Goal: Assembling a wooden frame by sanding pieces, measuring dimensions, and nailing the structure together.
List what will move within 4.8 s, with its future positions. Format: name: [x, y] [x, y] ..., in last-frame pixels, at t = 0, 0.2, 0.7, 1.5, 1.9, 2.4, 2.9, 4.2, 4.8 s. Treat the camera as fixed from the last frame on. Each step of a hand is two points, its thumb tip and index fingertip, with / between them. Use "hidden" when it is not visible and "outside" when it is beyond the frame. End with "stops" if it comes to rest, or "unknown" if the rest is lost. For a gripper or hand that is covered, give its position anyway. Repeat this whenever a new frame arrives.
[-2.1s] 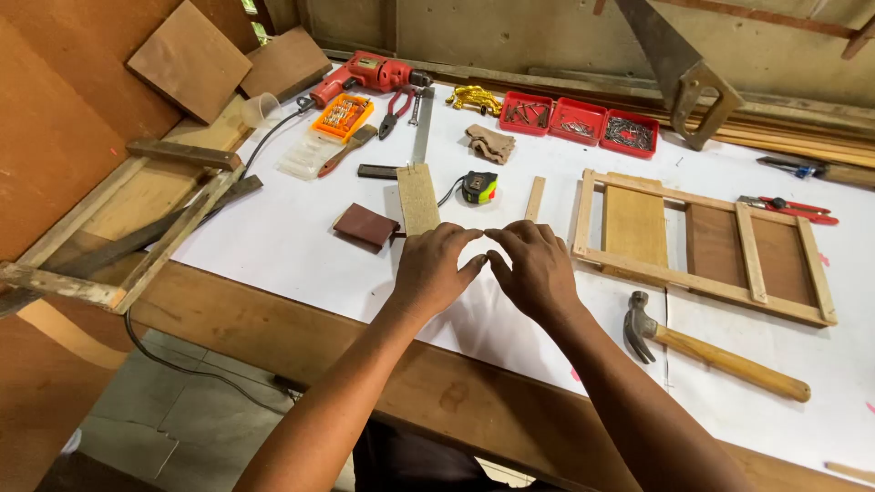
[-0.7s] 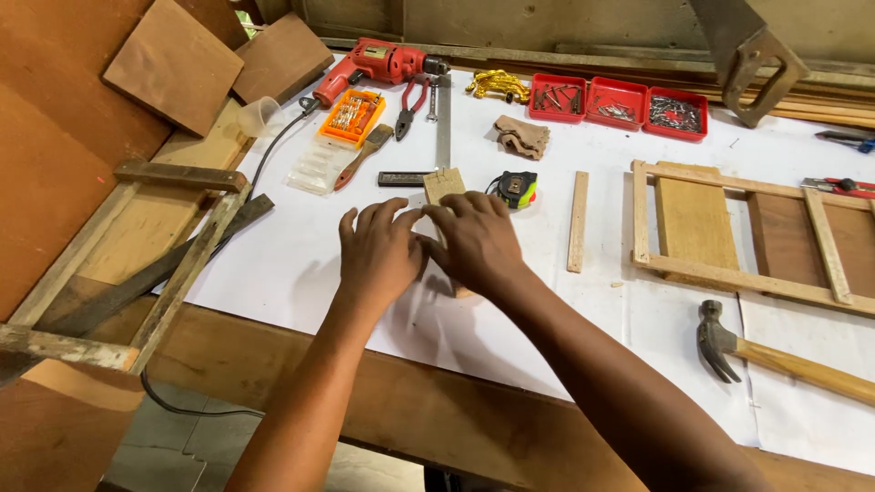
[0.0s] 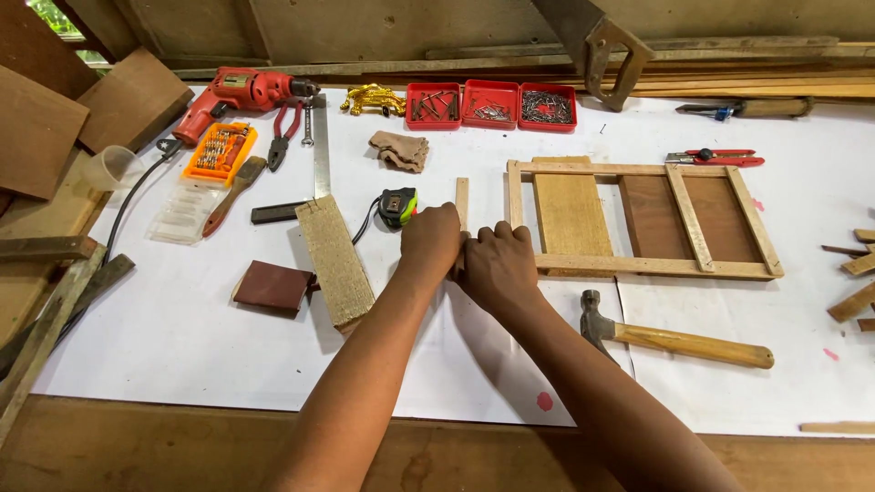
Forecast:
thin wooden strip: [462, 219] [459, 225] [374, 216] [322, 245] [323, 243] [326, 240] [321, 253] [312, 232] [333, 261]
folded maroon sandpaper: [272, 287] [272, 287] [272, 287] [272, 287] [272, 287] [272, 287] [283, 284] [330, 254] [319, 212]
left hand: [463, 237]/[448, 229] [457, 236]/[449, 226] [389, 236]/[388, 221] [336, 262]/[317, 237] [337, 263]/[324, 236] [340, 264]/[322, 239] [308, 310]/[279, 266] [353, 301]/[317, 251] [347, 271]/[311, 222]
right hand: [452, 261]/[478, 261] [445, 273]/[472, 267] [394, 276]/[397, 248] [343, 307]/[335, 276] [345, 306]/[338, 271] [339, 315]/[339, 272] [322, 315]/[313, 289] [363, 269]/[332, 263] [341, 234]/[328, 223]

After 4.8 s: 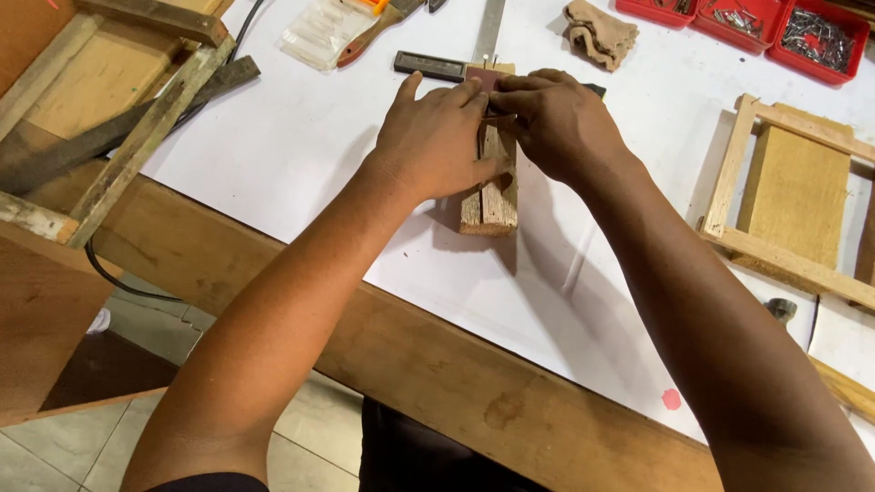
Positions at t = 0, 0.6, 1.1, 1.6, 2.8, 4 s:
thin wooden strip: [492, 150] [491, 186] [491, 153] [491, 116] [495, 148] [497, 143]
wooden block with nails: [492, 161] [500, 248] [499, 137] [500, 163] [499, 141] [497, 131]
folded maroon sandpaper: [484, 83] [493, 143] [489, 156] [500, 184] [491, 88] [498, 81]
left hand: [500, 167]/[476, 91] [501, 244]/[477, 146] [502, 231]/[481, 117] [510, 237]/[503, 112] [498, 203]/[485, 74] [496, 223]/[489, 81]
right hand: [504, 119]/[492, 100] [506, 184]/[491, 159] [497, 182]/[484, 157] [510, 204]/[485, 175] [498, 126]/[486, 100] [507, 119]/[493, 92]

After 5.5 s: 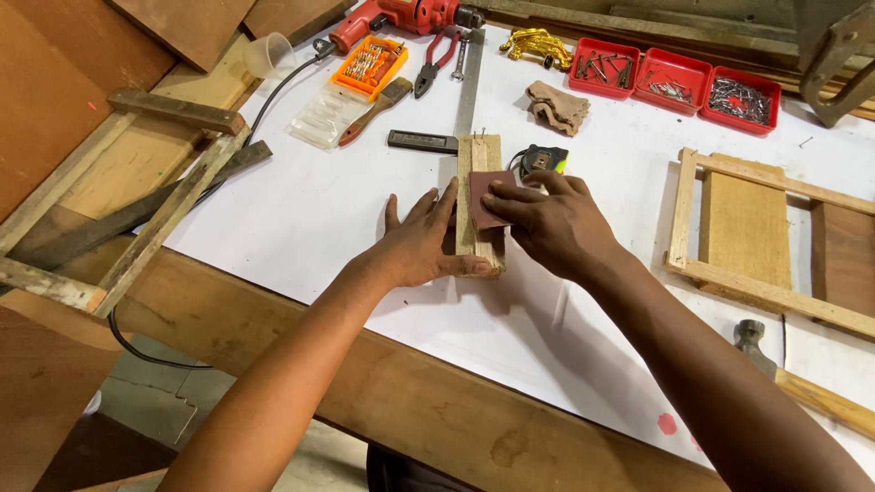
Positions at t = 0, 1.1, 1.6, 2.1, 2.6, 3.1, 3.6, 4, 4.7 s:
thin wooden strip: [480, 164] [479, 173] [482, 212] [479, 162] [483, 217] [482, 213] [483, 232] [491, 220] [479, 167]
wooden block with nails: [479, 230] [481, 186] [480, 209] [478, 229] [478, 217] [477, 211] [485, 220] stops
folded maroon sandpaper: [492, 198] [485, 217] [479, 177] [480, 197] [482, 184] [479, 161] [482, 182] [485, 176] [476, 206]
left hand: [485, 276]/[451, 180] [489, 280]/[450, 184] [488, 275]/[448, 182] [491, 279]/[447, 182] [490, 276]/[450, 178] [493, 265]/[460, 161] [470, 228]/[483, 191] [479, 218]/[489, 179] [474, 248]/[486, 214]
right hand: [513, 219]/[488, 200] [494, 243]/[479, 216] [488, 205]/[474, 178] [486, 230]/[475, 198] [496, 206]/[479, 186] [492, 200]/[485, 129] [492, 262]/[486, 237] [488, 266]/[486, 241] [490, 276]/[486, 254]

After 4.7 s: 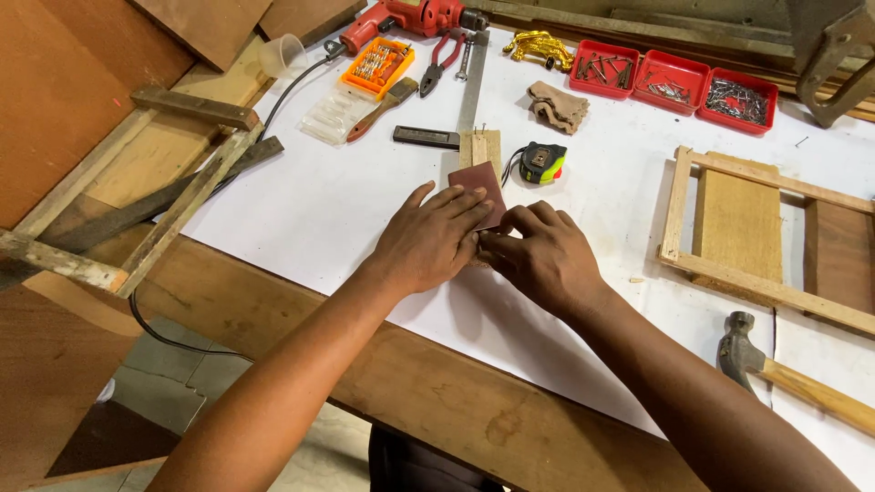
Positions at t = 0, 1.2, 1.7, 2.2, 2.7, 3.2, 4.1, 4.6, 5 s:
thin wooden strip: [480, 153] [487, 212] [488, 220] [487, 208] [488, 217] [486, 198] [473, 204] [453, 218] [453, 218]
wooden block with nails: [481, 156] [481, 156] [481, 156] [481, 156] [481, 156] [481, 156] [479, 210] [458, 228] [458, 228]
folded maroon sandpaper: [477, 193] [471, 173] [479, 179] [485, 162] [481, 177] [480, 149] [455, 181] [436, 186] [444, 180]
left hand: [474, 235]/[487, 201] [464, 205]/[478, 175] [475, 212]/[488, 184] [480, 192]/[494, 165] [478, 209]/[487, 182] [478, 178]/[487, 151] [456, 264]/[438, 196] [420, 215]/[412, 174] [425, 197]/[417, 179]
right hand: [489, 261]/[486, 240] [505, 262]/[488, 231] [505, 256]/[489, 230] [508, 255]/[489, 228] [505, 254]/[493, 227] [504, 253]/[489, 224] [494, 275]/[484, 243] [481, 196]/[477, 177] [460, 190]/[465, 157]

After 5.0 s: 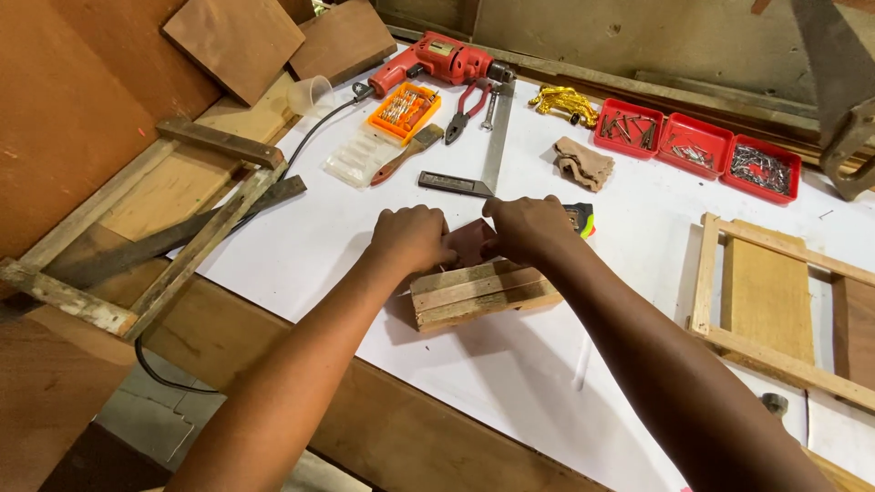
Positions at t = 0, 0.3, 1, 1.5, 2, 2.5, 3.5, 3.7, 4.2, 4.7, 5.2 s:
thin wooden strip: [479, 287] [479, 287] [534, 284] [468, 301] [533, 282] [472, 293] [470, 292] [542, 277] [465, 298] [535, 276] [467, 298]
wooden block with nails: [484, 297] [484, 297] [526, 298] [477, 312] [525, 294] [479, 302] [480, 300] [537, 293] [474, 309] [527, 291] [480, 310]
folded maroon sandpaper: [469, 243] [467, 219] [480, 282] [523, 288] [475, 289] [531, 284] [529, 281] [489, 286] [523, 287] [475, 283] [523, 287]
left hand: [450, 259]/[441, 239] [454, 226]/[450, 208] [435, 341]/[423, 284] [437, 356]/[428, 290] [440, 356]/[432, 317] [433, 332]/[430, 309] [431, 352]/[429, 306] [434, 356]/[435, 305] [420, 364]/[423, 311] [429, 354]/[430, 300] [439, 353]/[421, 309]
right hand: [485, 255]/[492, 221] [486, 230]/[493, 169] [478, 328]/[472, 281] [530, 342]/[505, 287] [464, 340]/[448, 295] [530, 338]/[508, 289] [521, 332]/[506, 283] [481, 333]/[465, 290] [535, 337]/[505, 296] [461, 340]/[449, 290] [522, 323]/[505, 295]

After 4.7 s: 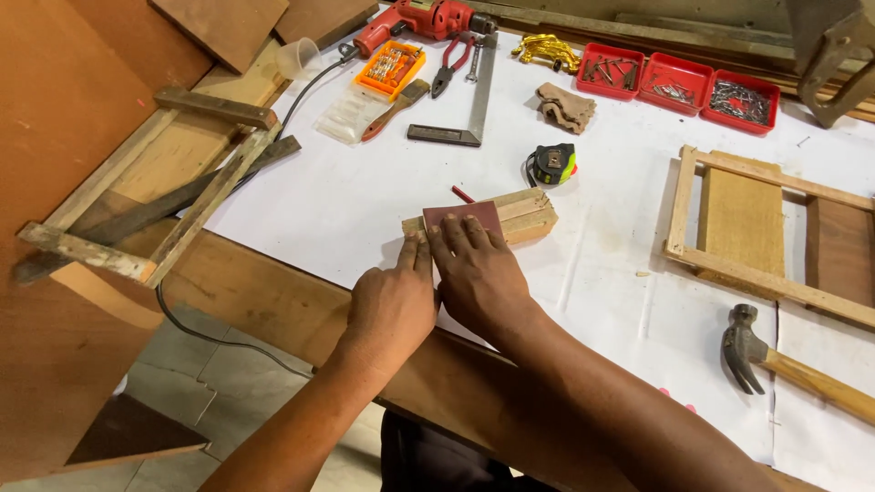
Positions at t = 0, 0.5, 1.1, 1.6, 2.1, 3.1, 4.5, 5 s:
thin wooden strip: [517, 209] [454, 234] [474, 228] [460, 242] [451, 222] [477, 231] [506, 208] [449, 221]
wooden block with nails: [509, 221] [465, 240] [471, 236] [471, 236] [471, 236] [471, 236] [507, 222] [464, 237]
folded maroon sandpaper: [461, 220] [506, 220] [511, 287] [500, 283] [500, 283] [511, 269] [446, 217] [489, 209]
left hand: [420, 287]/[419, 237] [429, 284]/[410, 246] [481, 300]/[476, 268] [436, 256]/[436, 243] [427, 237]/[425, 225] [501, 278]/[495, 270] [440, 274]/[416, 232] [438, 272]/[415, 232]
right hand: [449, 273]/[436, 226] [506, 252]/[488, 226] [513, 305]/[497, 285] [496, 261]/[477, 230] [493, 226]/[471, 209] [530, 283]/[512, 263] [461, 244]/[459, 215] [512, 231]/[501, 205]

